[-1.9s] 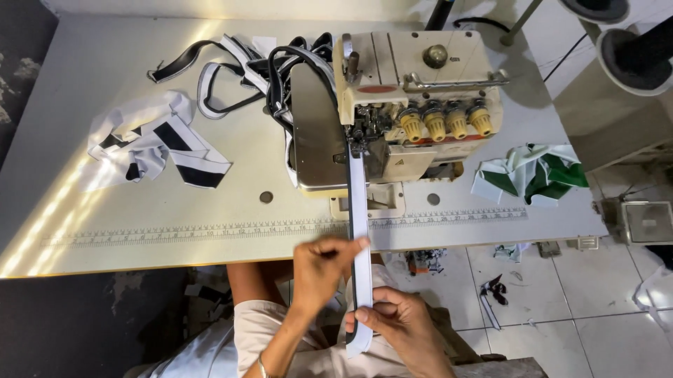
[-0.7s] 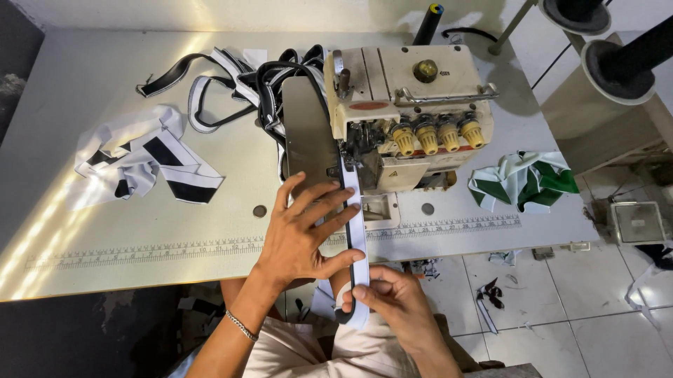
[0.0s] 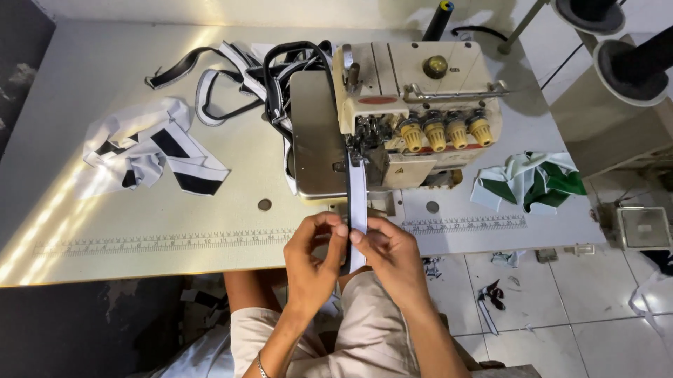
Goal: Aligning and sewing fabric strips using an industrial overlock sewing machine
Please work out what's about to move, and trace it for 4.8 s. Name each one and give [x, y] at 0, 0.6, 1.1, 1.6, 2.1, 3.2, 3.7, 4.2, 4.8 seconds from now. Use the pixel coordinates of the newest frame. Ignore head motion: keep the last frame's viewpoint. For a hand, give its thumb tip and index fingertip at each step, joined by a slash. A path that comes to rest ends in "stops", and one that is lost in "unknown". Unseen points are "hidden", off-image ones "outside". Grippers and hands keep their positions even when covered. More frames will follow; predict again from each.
folded white strip with black edge and green lining: [357, 200] [358, 217] [354, 217] [355, 221] [356, 221] [354, 225] [356, 227] [354, 226] [362, 227]
left hand: [343, 228]/[341, 223] [359, 259]/[342, 255] [352, 270]/[338, 257] [352, 296]/[332, 268] [347, 301]/[342, 287] [349, 320]/[353, 295] [354, 344]/[361, 318] [352, 325]/[362, 314] [380, 256]/[356, 287]
right hand: [351, 236]/[349, 222] [353, 291]/[351, 280] [353, 287]/[364, 267] [354, 282]/[347, 282] [351, 290]/[349, 280] [356, 311]/[348, 286] [360, 302]/[351, 285] [348, 306]/[346, 295] [360, 314]/[359, 305]

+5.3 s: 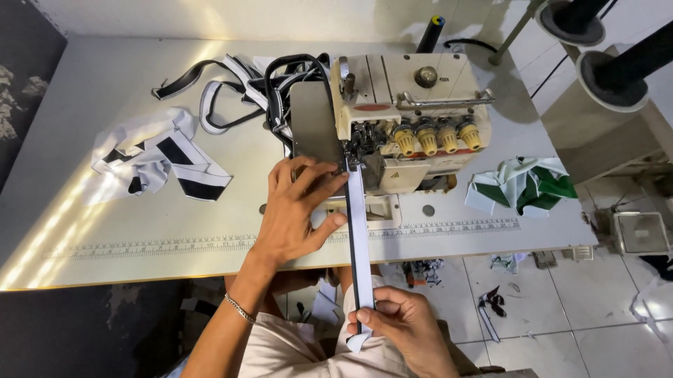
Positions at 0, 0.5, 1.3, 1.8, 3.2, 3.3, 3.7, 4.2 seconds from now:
folded white strip with black edge and green lining: [359, 229] [356, 226] [354, 195] [347, 180] [350, 180] stops
left hand: [344, 220]/[347, 179] [338, 241]/[349, 199] [348, 244]/[356, 204] [349, 245]/[354, 205] [359, 260]/[352, 208] [359, 260]/[355, 205] [363, 255]/[351, 203] [367, 241]/[347, 192]
right hand: [357, 311]/[359, 312] [355, 311]/[361, 305] [350, 277]/[349, 261] [345, 227]/[351, 217] [346, 214]/[360, 200] [350, 208]/[363, 196] [345, 208]/[360, 193] [352, 214]/[346, 208]

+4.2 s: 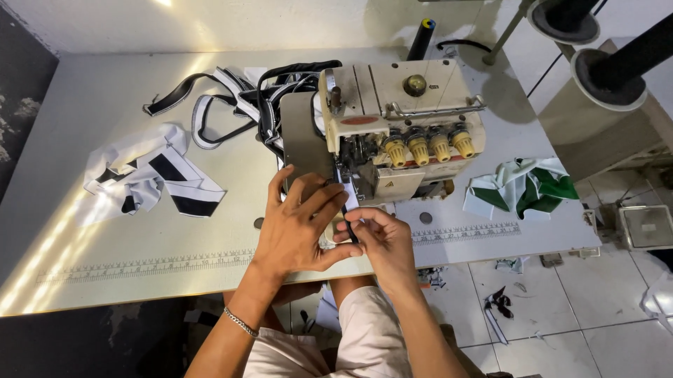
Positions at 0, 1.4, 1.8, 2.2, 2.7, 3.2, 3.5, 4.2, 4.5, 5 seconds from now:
folded white strip with black edge and green lining: [346, 187] [311, 94] [304, 90] stops
black and white fabric strip: [177, 176] [177, 176] [177, 176] [177, 176] [191, 194] [228, 195] [292, 202] [300, 274] [297, 284] [328, 303]
left hand: [368, 251]/[345, 202] [354, 213]/[337, 170] [349, 191]/[322, 143] [250, 182]/[234, 164] [192, 168]/[188, 171] [228, 155]/[208, 154] [151, 223]/[164, 209] [251, 233]/[270, 215] [240, 199]/[253, 189] [306, 208]/[313, 223]
right hand: [351, 222]/[345, 216] [344, 236]/[354, 201] [340, 238]/[355, 199] [341, 239]/[353, 198] [308, 260]/[305, 234] [271, 154]/[240, 117] [389, 209]/[384, 203] [306, 257]/[300, 259] [317, 283]/[304, 277] [339, 247]/[331, 244]

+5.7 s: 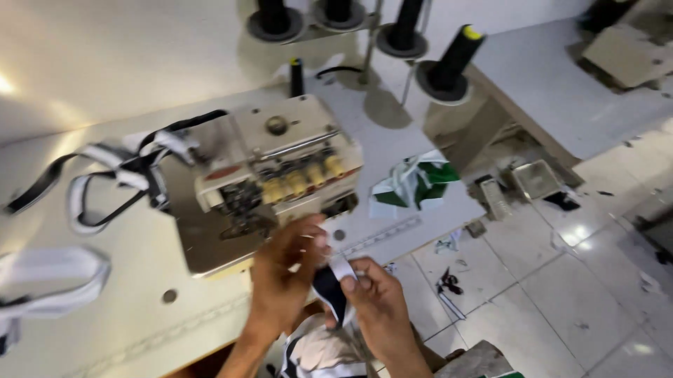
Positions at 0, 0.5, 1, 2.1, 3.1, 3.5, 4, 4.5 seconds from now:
black and white fabric strip: [332, 296] [381, 322] hidden outside outside outside outside outside
green and pale mint fabric strip: [414, 182] [414, 182] [435, 171] [161, 373] [96, 341] [142, 362] [212, 306] [212, 357]
left hand: [323, 238]/[324, 221] [376, 226]/[374, 231] [441, 174]/[441, 174] [106, 367]/[115, 336] outside [104, 323]/[126, 271] [204, 331]/[199, 260] [202, 304]/[195, 280]
right hand: [344, 278]/[337, 276] [387, 303]/[379, 302] unknown

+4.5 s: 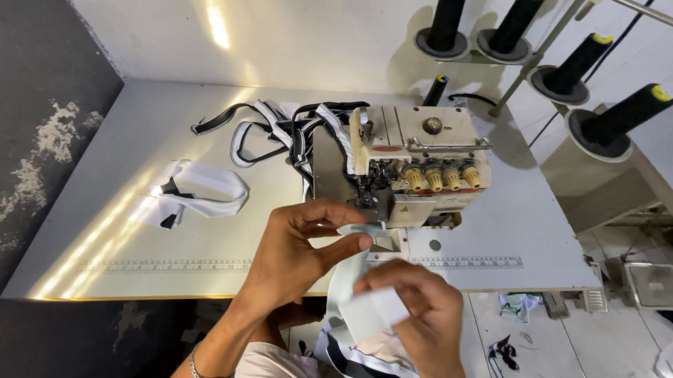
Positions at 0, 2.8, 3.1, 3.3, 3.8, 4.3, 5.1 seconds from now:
black and white fabric strip: [347, 352] hidden [401, 269] [385, 289] [350, 297] [272, 247] [359, 282]
green and pale mint fabric strip: [355, 289] hidden hidden hidden [378, 246] [308, 171] [389, 224]

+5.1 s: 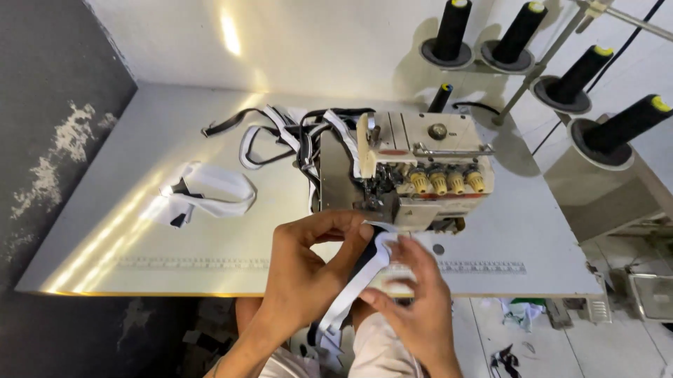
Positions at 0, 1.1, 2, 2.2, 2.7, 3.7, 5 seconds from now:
black and white fabric strip: [352, 283] [351, 283] [360, 282] [359, 283] [360, 282] [341, 324] [346, 285]
green and pale mint fabric strip: [383, 228] [374, 242] [373, 246] [374, 248] [375, 248] [367, 297] [349, 235]
left hand: [368, 229]/[373, 234] [356, 252]/[353, 252] [354, 255]/[353, 250] [356, 258]/[354, 253] [354, 257]/[357, 253] [366, 286]/[387, 239] [347, 246]/[352, 234]
right hand: [366, 296]/[393, 239] [381, 253]/[380, 249] [390, 261]/[393, 247] [393, 260]/[392, 249] [396, 260]/[394, 250] [372, 297]/[374, 276] [351, 283]/[374, 263]

